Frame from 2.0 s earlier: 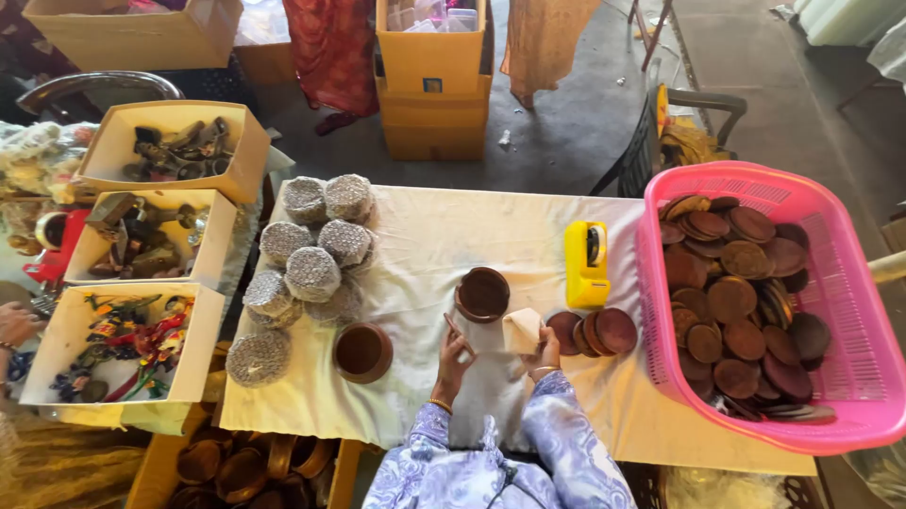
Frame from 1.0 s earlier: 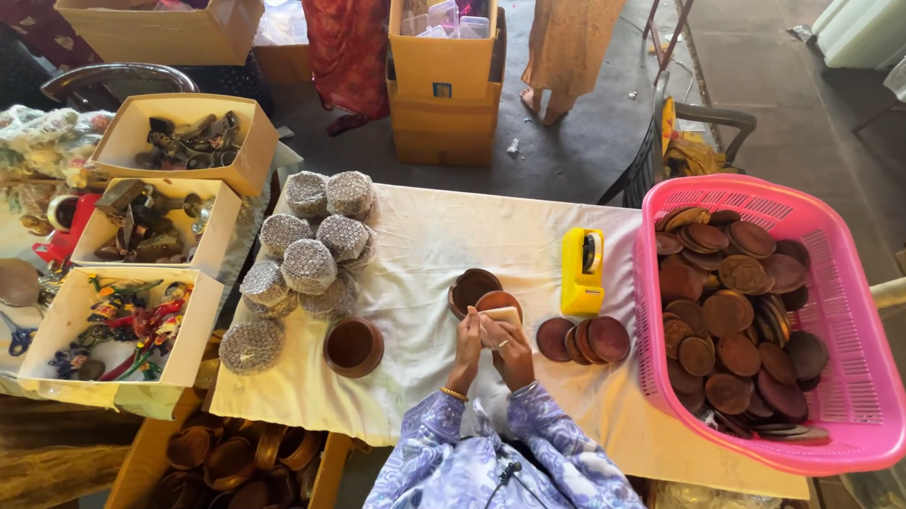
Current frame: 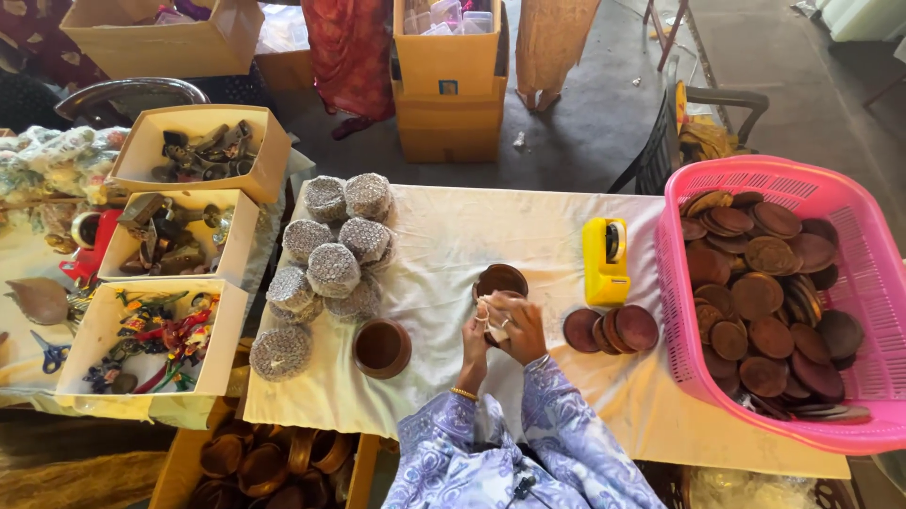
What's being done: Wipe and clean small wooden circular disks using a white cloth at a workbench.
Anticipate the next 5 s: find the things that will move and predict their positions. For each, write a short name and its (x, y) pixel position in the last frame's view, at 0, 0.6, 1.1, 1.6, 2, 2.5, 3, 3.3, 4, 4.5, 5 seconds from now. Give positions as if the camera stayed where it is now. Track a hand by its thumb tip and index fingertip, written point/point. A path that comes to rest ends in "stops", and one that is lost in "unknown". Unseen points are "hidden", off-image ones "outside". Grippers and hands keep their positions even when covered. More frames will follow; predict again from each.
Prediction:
round wooden disk: (500, 317) (543, 263) (591, 284) (445, 466) outside (613, 462) (484, 341) (467, 333) (471, 314) (464, 292) (493, 300)
small white cloth: (491, 317) (542, 246) (639, 259) (434, 409) (530, 454) (608, 406) (491, 312) (458, 319) (462, 333) (455, 333) (485, 336)
left hand: (478, 307)/(495, 309) (609, 434)/(593, 422) (544, 439)/(541, 426) (447, 198)/(442, 182) (148, 71)/(132, 61) (386, 413)/(386, 366) (474, 309)/(497, 307) (441, 309)/(474, 300) (438, 299)/(472, 293) (443, 279)/(475, 280) (473, 279)/(497, 287)
right hand: (490, 322)/(485, 299) (536, 250)/(549, 238) (619, 257)/(629, 251) (418, 425)/(410, 417) (523, 477)/(512, 446) (593, 416)/(595, 420) (480, 315)/(492, 291) (457, 332)/(455, 310) (462, 345)/(460, 315) (460, 339)/(452, 308) (487, 313)/(493, 303)

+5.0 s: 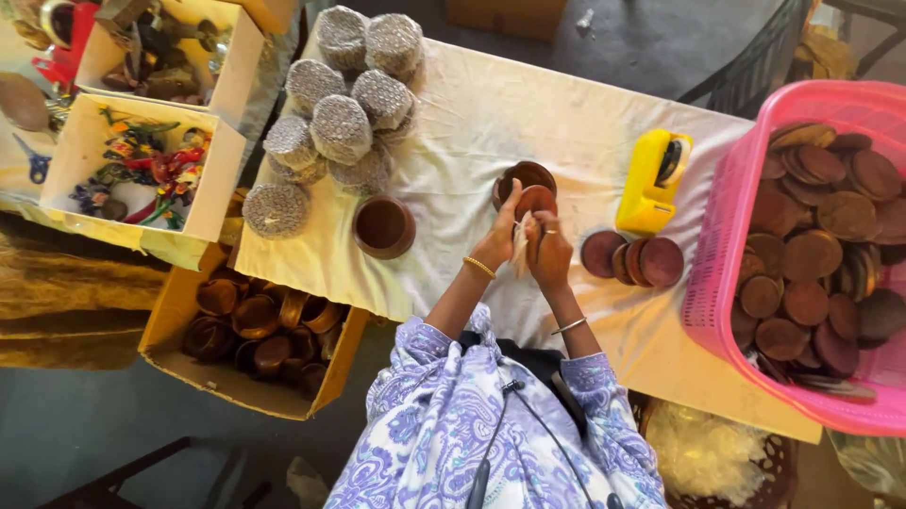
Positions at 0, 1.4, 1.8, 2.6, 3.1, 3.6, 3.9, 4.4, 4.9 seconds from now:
round wooden disk: (535, 206) (539, 234) (493, 197) (529, 212) (537, 238) (551, 234) (523, 223) (533, 264) (557, 271)
small white cloth: (521, 246) (549, 202) (649, 196) (532, 189) (555, 205) (578, 240) (557, 252) (545, 240) (575, 257)
left hand: (519, 179)/(543, 194) (534, 211)/(554, 214) (473, 185)/(494, 186) (523, 198)/(536, 217) (537, 255)/(553, 230) (552, 252)/(557, 240) (529, 233)/(526, 217) (546, 267)/(557, 242) (554, 290)/(565, 265)
right hand: (530, 222)/(539, 212) (555, 217)/(564, 204) (641, 206)/(652, 185) (539, 210)/(542, 186) (560, 228)/(563, 201) (567, 246)/(574, 221) (574, 241)/(576, 224) (554, 245)/(557, 223) (599, 231)/(572, 237)

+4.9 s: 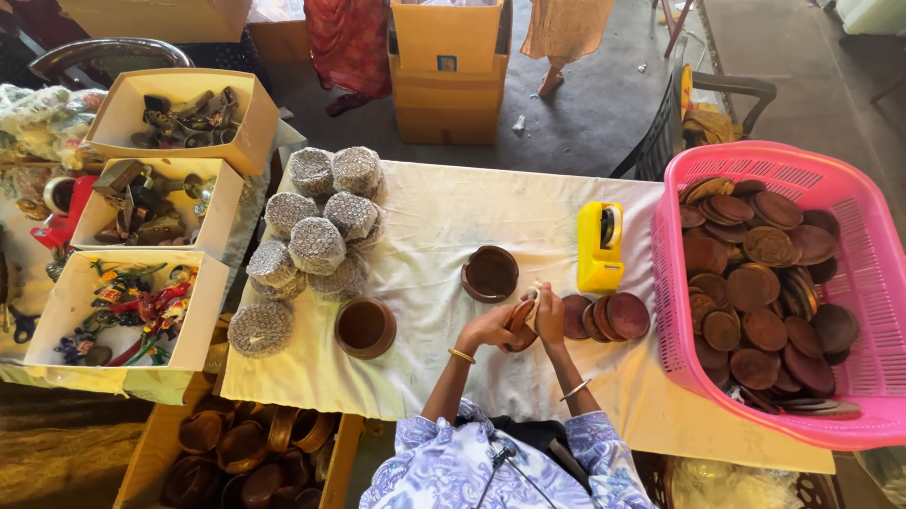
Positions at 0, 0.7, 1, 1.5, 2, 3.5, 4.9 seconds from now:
round wooden disk: (521, 325) (523, 319) (515, 322) (528, 307) (516, 285) (515, 293) (502, 310)
small white cloth: (534, 310) (532, 303) (512, 305) (541, 313) (519, 307) (526, 314) (537, 295)
left hand: (522, 344)/(527, 319) (524, 333)/(538, 300) (524, 341)/(520, 330) (533, 308)/(536, 284) (504, 278)/(501, 272) (497, 280)/(502, 282) (497, 310)/(491, 300)
right hand: (547, 282)/(527, 293) (551, 282)/(529, 294) (511, 300)/(505, 304) (561, 289)/(547, 287) (534, 291)/(548, 270) (548, 280)/(542, 263) (533, 293)/(543, 280)

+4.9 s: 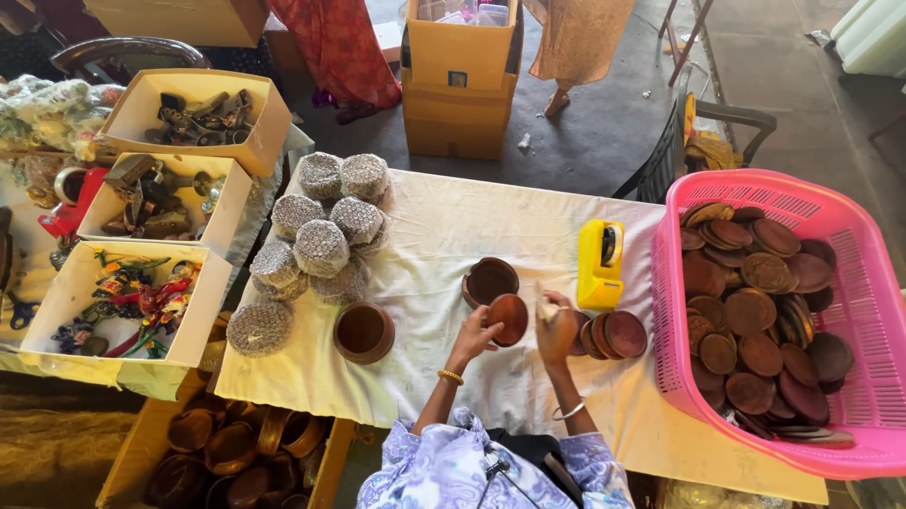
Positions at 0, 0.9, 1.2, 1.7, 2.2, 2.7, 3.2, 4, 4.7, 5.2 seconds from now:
round wooden disk: (505, 320) (507, 323) (502, 316) (484, 290) (477, 322) (455, 296) (475, 302) (476, 296) (481, 330) (469, 301)
small white cloth: (541, 305) (506, 315) (519, 297) (499, 304) (476, 304) (473, 299) (494, 301) (492, 296) (483, 315) (484, 295)
left hand: (500, 319)/(494, 309) (502, 329)/(500, 321) (502, 319)/(501, 312) (481, 300)/(475, 289) (465, 300)/(469, 317) (432, 291)/(444, 289) (456, 283)/(468, 293) (456, 290)/(459, 286) (472, 309)/(479, 316) (455, 281)/(465, 302)
right hand: (536, 304)/(547, 291) (514, 319)/(501, 301) (524, 296)/(517, 286) (503, 307)/(518, 284) (478, 300)/(465, 294) (463, 310)/(472, 289) (497, 311)/(497, 289) (500, 300)/(500, 281) (491, 303)/(480, 310) (497, 293)/(486, 284)

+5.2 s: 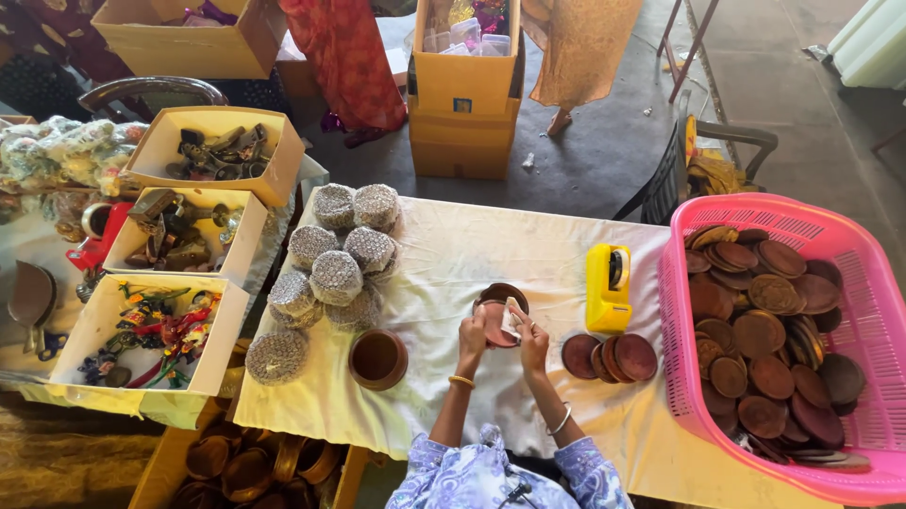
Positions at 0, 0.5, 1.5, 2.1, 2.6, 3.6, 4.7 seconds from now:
round wooden disk: (497, 324) (498, 307) (521, 359) (508, 328) (500, 321) (501, 315) (499, 341)
small white cloth: (511, 318) (513, 320) (521, 339) (524, 326) (517, 327) stops
left hand: (482, 304)/(492, 325) (487, 303)/(497, 331) (515, 332)/(521, 340) (493, 311)/(505, 337) (495, 316)/(499, 327) (486, 308)/(495, 316) (495, 327)/(501, 338)
right hand: (524, 316)/(513, 306) (517, 325)/(518, 304) (527, 339)/(508, 332) (532, 326)/(529, 305) (522, 331)/(519, 311) (518, 329)/(521, 309) (524, 334)/(512, 324)

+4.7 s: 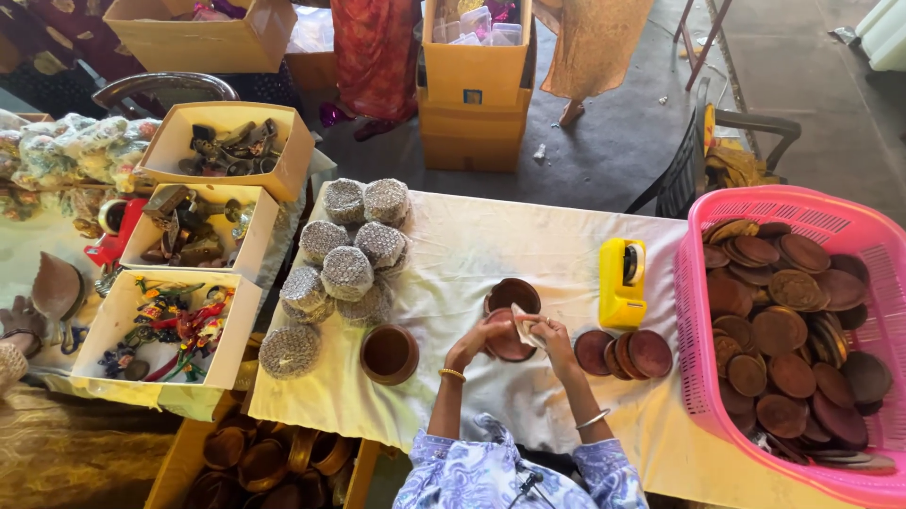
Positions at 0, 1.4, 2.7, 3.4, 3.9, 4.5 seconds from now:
round wooden disk: (508, 335) (520, 341) (518, 307) (517, 305) (506, 305) (504, 311)
small white cloth: (527, 325) (529, 318) (511, 301) (506, 306) (498, 307) (520, 303)
left hand: (504, 321)/(510, 332) (512, 315)/(515, 330) (496, 299)/(509, 307) (492, 298)/(507, 303) (483, 301)/(500, 300) (486, 300)/(500, 298)
right hand: (533, 328)/(521, 318) (539, 323)/(527, 311) (514, 317)/(511, 291) (497, 332)/(501, 302) (493, 337)/(492, 307) (521, 311)/(523, 287)

